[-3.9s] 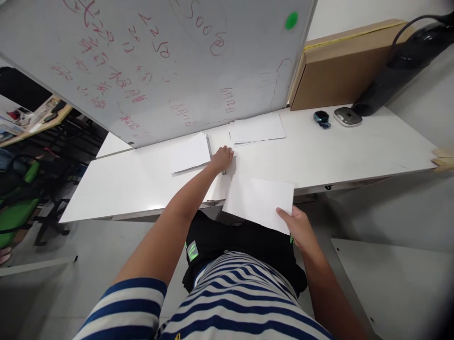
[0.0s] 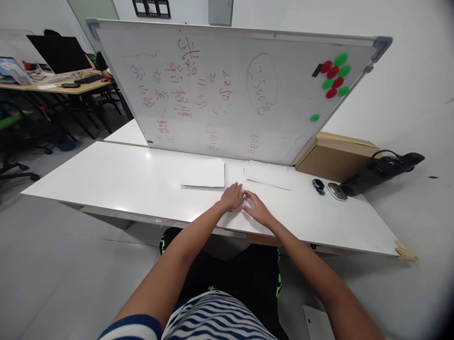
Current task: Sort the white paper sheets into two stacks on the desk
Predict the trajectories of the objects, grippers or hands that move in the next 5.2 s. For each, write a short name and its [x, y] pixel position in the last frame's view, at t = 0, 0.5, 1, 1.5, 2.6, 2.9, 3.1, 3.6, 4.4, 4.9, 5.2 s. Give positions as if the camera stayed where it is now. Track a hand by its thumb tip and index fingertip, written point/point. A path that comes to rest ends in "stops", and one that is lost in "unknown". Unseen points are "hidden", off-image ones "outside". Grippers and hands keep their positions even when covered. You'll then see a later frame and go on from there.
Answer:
small beige stapler: [245, 196] [231, 207] [235, 196] [240, 189] stops
bundle of white paper sheets: [204, 173] [204, 173] [206, 171] [206, 171] [235, 214] [246, 219] [242, 226] [250, 222] [232, 217] [219, 218] [222, 224]
left hand: [243, 190]/[242, 185] [216, 187]/[215, 178] [209, 185]/[211, 184] [208, 183]/[207, 186] [214, 204]/[215, 194] [206, 188]/[209, 180] [204, 189]/[209, 183] [206, 198]/[210, 197] [224, 249]/[215, 224] [185, 222]/[183, 219] [196, 227]/[195, 224]
right hand: [244, 205]/[244, 190] [228, 214]/[228, 202] [233, 206]/[230, 197] [235, 194]/[238, 182] [248, 226]/[247, 221] [263, 234]/[261, 229] [262, 239]/[259, 236] [268, 234]/[266, 231] [255, 229]/[255, 227] [238, 222]/[239, 223] [240, 226]/[241, 227]

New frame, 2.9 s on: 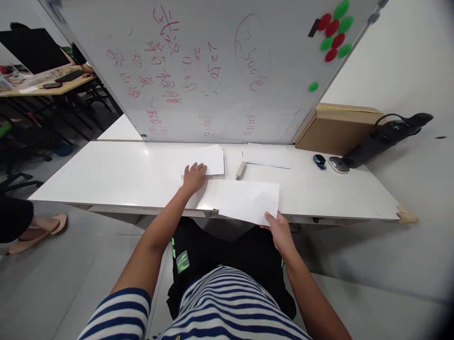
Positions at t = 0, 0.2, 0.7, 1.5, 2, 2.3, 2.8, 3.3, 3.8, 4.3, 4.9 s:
bundle of white paper sheets: [248, 201] [245, 208] [252, 204] [235, 201] [222, 203] [225, 208] [232, 220] [233, 222] [240, 211] [232, 190] [236, 186]
left hand: [205, 175]/[208, 167] [204, 176]/[209, 170] [206, 185]/[211, 183] [229, 230]/[218, 208] [189, 209]/[186, 207] [200, 212]/[199, 210] [214, 224]/[212, 221] [213, 226]/[211, 220] [214, 214]/[214, 210] [216, 185]/[213, 182] [215, 183]/[216, 183]
right hand: [265, 212]/[264, 208] [265, 217]/[262, 215] [270, 212]/[268, 209] [257, 209]/[257, 207] [241, 204]/[241, 205] [243, 208]/[244, 209] [247, 226]/[248, 225] [252, 223]/[260, 217] [254, 218]/[256, 216] [249, 193]/[249, 186] [248, 186]/[248, 184]

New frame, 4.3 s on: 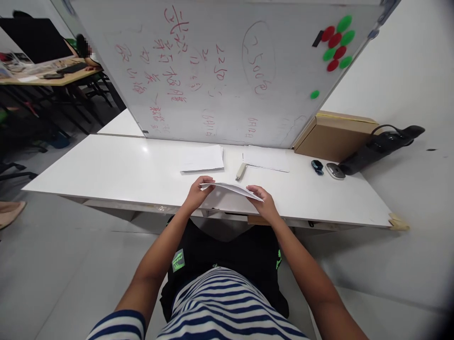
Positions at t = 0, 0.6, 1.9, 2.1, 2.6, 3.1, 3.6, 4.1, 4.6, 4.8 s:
small beige stapler: [241, 172] [241, 172] [241, 172] [241, 172] [241, 172] [241, 172] [238, 175] [233, 186] stops
bundle of white paper sheets: [231, 190] [235, 187] [231, 189] [234, 188] [231, 192] [230, 207] [254, 231] [255, 216] [255, 213] [254, 211]
left hand: [216, 184]/[214, 181] [216, 182]/[216, 182] [218, 189]/[218, 186] [218, 192]/[217, 195] [218, 189]/[216, 190] [217, 203]/[215, 207] [242, 220]/[241, 219] [244, 201]/[247, 210] [243, 199]/[245, 205] [244, 200]/[247, 205]
right hand: [249, 193]/[249, 187] [248, 186]/[248, 185] [241, 191]/[242, 190] [241, 192]/[242, 190] [241, 194]/[241, 194] [240, 204]/[241, 206] [235, 171]/[237, 170] [229, 186]/[230, 183] stops

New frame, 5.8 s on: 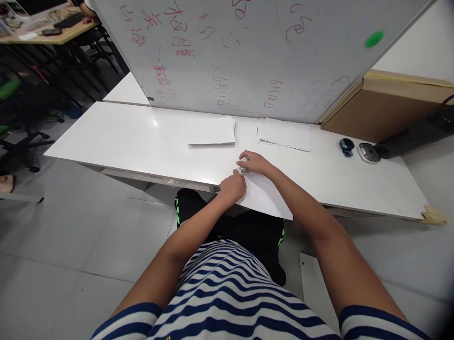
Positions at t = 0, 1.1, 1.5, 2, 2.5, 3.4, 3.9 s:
right hand: [238, 163]/[240, 161] [239, 152]/[243, 149] [235, 147]/[240, 143] [237, 147]/[238, 144] [235, 148]/[237, 148] stops

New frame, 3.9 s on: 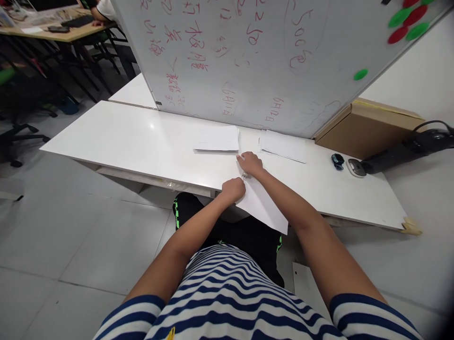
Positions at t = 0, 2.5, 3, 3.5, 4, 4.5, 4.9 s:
left hand: [243, 183]/[241, 187] [261, 166]/[257, 171] [261, 167]/[259, 171] [263, 161]/[261, 166] [238, 198]/[237, 203] [240, 195]/[238, 204] [242, 197]/[240, 206]
right hand: [239, 155]/[241, 157] [260, 158]/[242, 157] unknown

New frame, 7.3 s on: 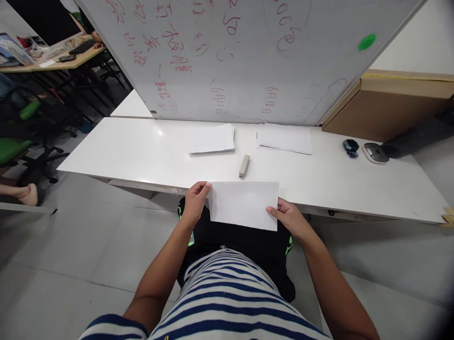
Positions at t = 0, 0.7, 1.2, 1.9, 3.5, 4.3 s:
bundle of white paper sheets: [244, 204] [300, 144] [288, 134] [286, 137] [276, 141] [276, 141]
white paper sheet: [212, 139] [212, 139] [212, 139] [212, 139] [203, 141] [189, 174]
left hand: [211, 185]/[211, 187] [229, 168]/[227, 158] unknown
right hand: [267, 206]/[262, 200] [320, 150]/[322, 149] [307, 139]/[309, 135] [305, 141]/[307, 137] [219, 155]/[212, 149] [211, 165]/[207, 157]

